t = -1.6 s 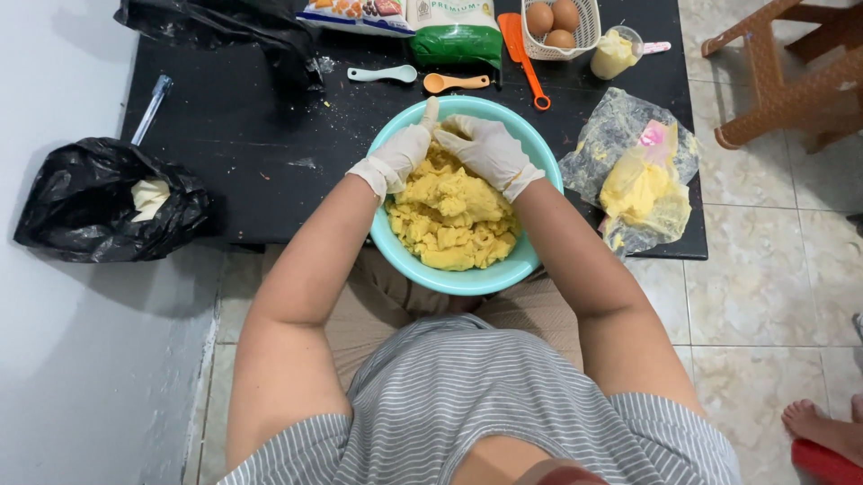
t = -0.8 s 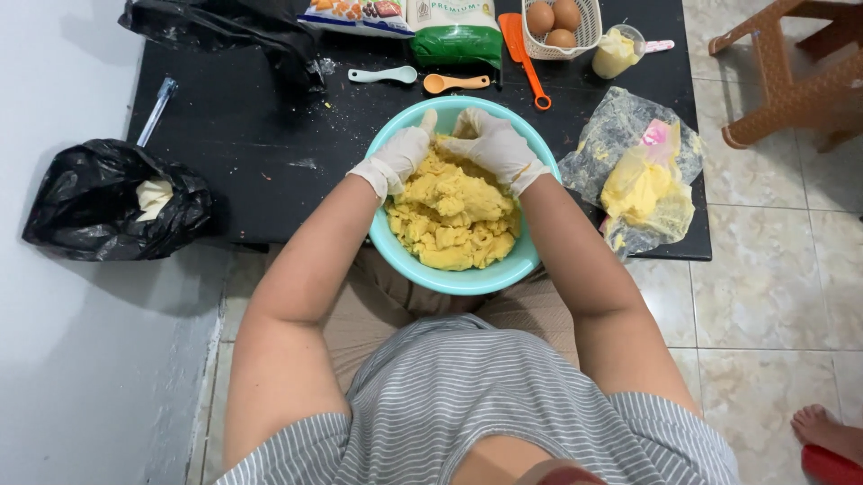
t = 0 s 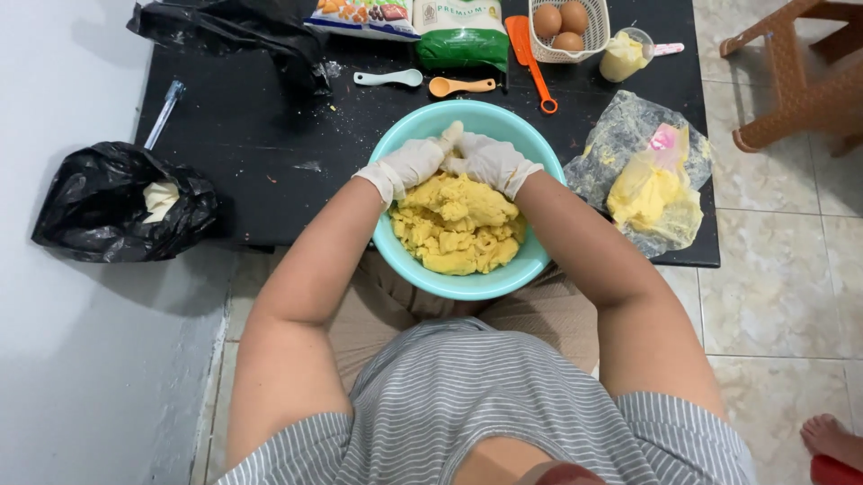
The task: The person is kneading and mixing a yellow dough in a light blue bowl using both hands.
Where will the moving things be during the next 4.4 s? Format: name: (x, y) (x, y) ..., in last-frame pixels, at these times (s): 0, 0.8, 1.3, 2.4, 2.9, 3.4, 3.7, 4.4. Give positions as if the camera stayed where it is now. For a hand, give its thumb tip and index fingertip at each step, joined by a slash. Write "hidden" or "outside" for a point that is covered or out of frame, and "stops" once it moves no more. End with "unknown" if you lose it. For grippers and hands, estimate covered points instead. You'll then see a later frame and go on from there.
left hand: (460, 118)/(453, 168) (467, 154)/(445, 144) (468, 158)/(460, 151) (439, 259)/(405, 276) (422, 222)/(389, 233) (397, 208)/(385, 193) (386, 221)/(355, 170) (376, 200)/(368, 134)
right hand: (442, 165)/(445, 148) (443, 138)/(452, 137) (486, 160)/(474, 150) (442, 233)/(427, 179) (440, 201)/(440, 176) (488, 158)/(484, 139) (470, 141)/(476, 141) (418, 135)/(430, 148)

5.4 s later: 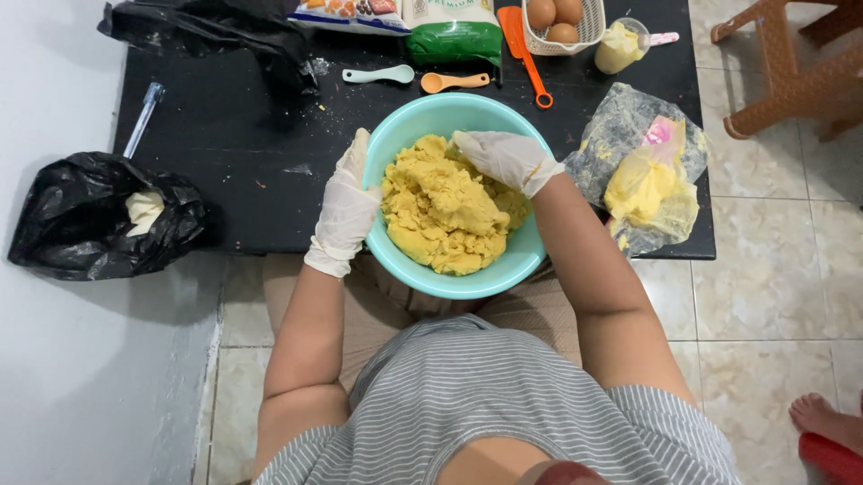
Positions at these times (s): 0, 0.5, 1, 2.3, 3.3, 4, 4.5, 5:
left hand: (372, 194)/(363, 133) (404, 145)/(408, 106) (419, 136)/(411, 114) stops
right hand: (455, 131)/(459, 136) (532, 222)/(465, 149) (493, 191)/(448, 147) (513, 226)/(445, 161) (497, 198)/(475, 168) (534, 233)/(463, 156) (501, 179)/(475, 161) (485, 174)/(464, 153)

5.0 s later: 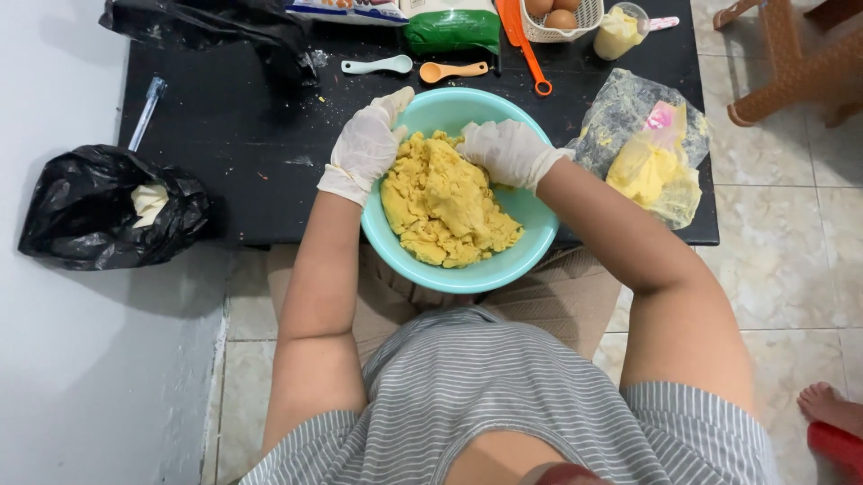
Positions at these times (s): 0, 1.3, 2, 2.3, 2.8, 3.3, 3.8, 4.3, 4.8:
left hand: (420, 126)/(411, 102) (420, 126)/(413, 101) (401, 129)/(409, 92) (416, 126)/(409, 100) (414, 125)/(416, 93) (402, 130)/(409, 91) (404, 127)/(412, 92) (413, 126)/(415, 93) (401, 130)/(410, 92)
right hand: (484, 162)/(462, 141) (489, 170)/(473, 159) (510, 202)/(481, 133) (508, 210)/(459, 150) (491, 161)/(481, 163) (513, 179)/(453, 141) (498, 205)/(478, 171) (487, 182)/(479, 172) (497, 207)/(468, 163)

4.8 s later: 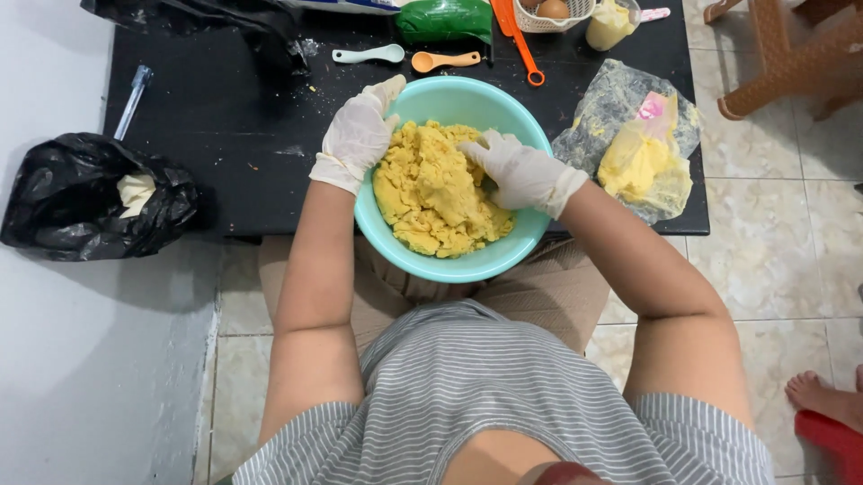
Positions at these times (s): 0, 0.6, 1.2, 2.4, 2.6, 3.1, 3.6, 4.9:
right hand: (490, 195)/(461, 151) (503, 201)/(434, 135) (482, 155)/(473, 151) (504, 198)/(443, 124) (492, 184)/(434, 137) (479, 181)/(464, 155) (467, 160)/(455, 141) (491, 185)/(463, 153)

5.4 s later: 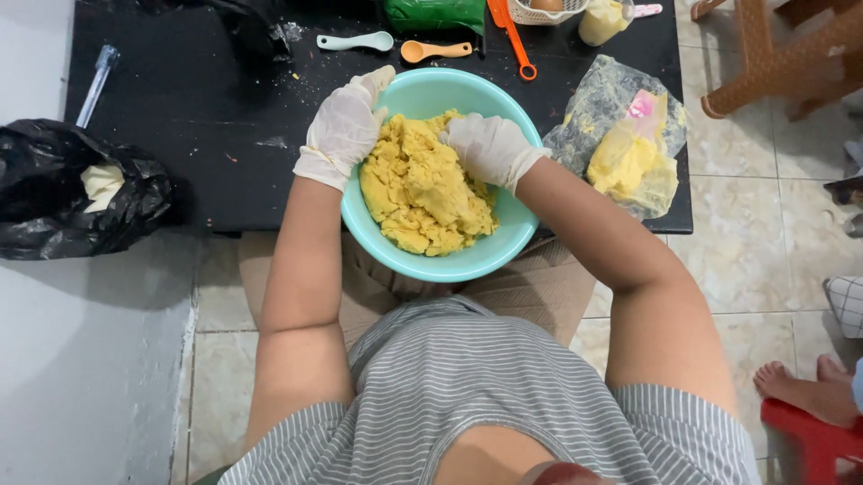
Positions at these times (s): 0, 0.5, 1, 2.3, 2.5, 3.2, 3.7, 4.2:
left hand: (382, 110)/(390, 70) (377, 111)/(385, 72) (403, 107)/(386, 89) (383, 112)/(390, 72) (381, 111)/(389, 70) (382, 111)/(391, 69) (365, 112)/(379, 67) (373, 112)/(380, 69)
right hand: (468, 148)/(456, 149) (475, 179)/(463, 164) (482, 186)/(414, 132) (494, 194)/(468, 172) (486, 201)/(486, 158) (477, 160)/(458, 159) (482, 155)/(443, 132) (480, 187)/(438, 104)

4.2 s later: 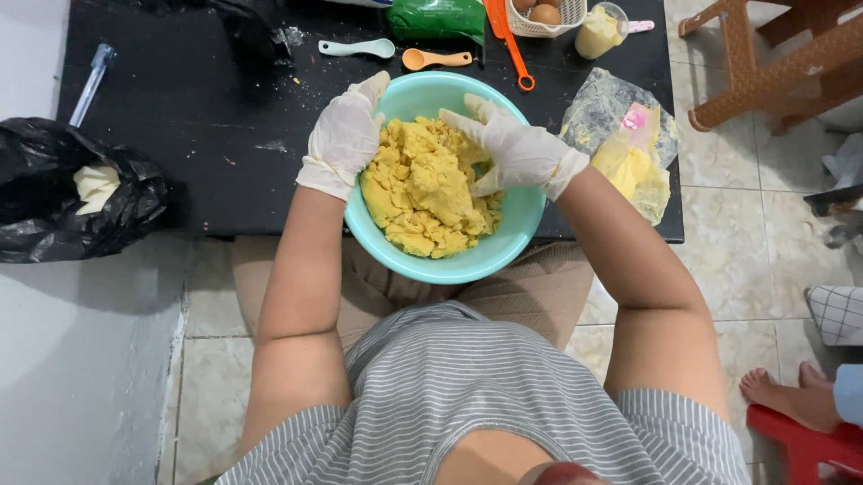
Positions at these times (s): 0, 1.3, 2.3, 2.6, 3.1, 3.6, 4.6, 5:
light blue mixing bowl: (444, 178) (440, 179) (448, 182) (448, 177) (437, 180) (451, 194) stops
yellow dough: (427, 187) (426, 187) (427, 194) (427, 189) (425, 186) (432, 200) (441, 199) (441, 199)
left hand: (377, 117)/(385, 75) (389, 115)/(383, 81) (386, 116)/(390, 74) (380, 116)/(384, 71) (373, 122)/(373, 78) (375, 143)/(373, 102) (375, 143)/(372, 96) (382, 142)/(378, 95)
right hand: (481, 193)/(443, 111) (485, 178)/(451, 139) (462, 165)/(431, 143) (462, 146)/(432, 136) (490, 198)/(461, 150) (465, 181)/(455, 146) (714, 168)/(719, 138) (620, 173)/(639, 147)

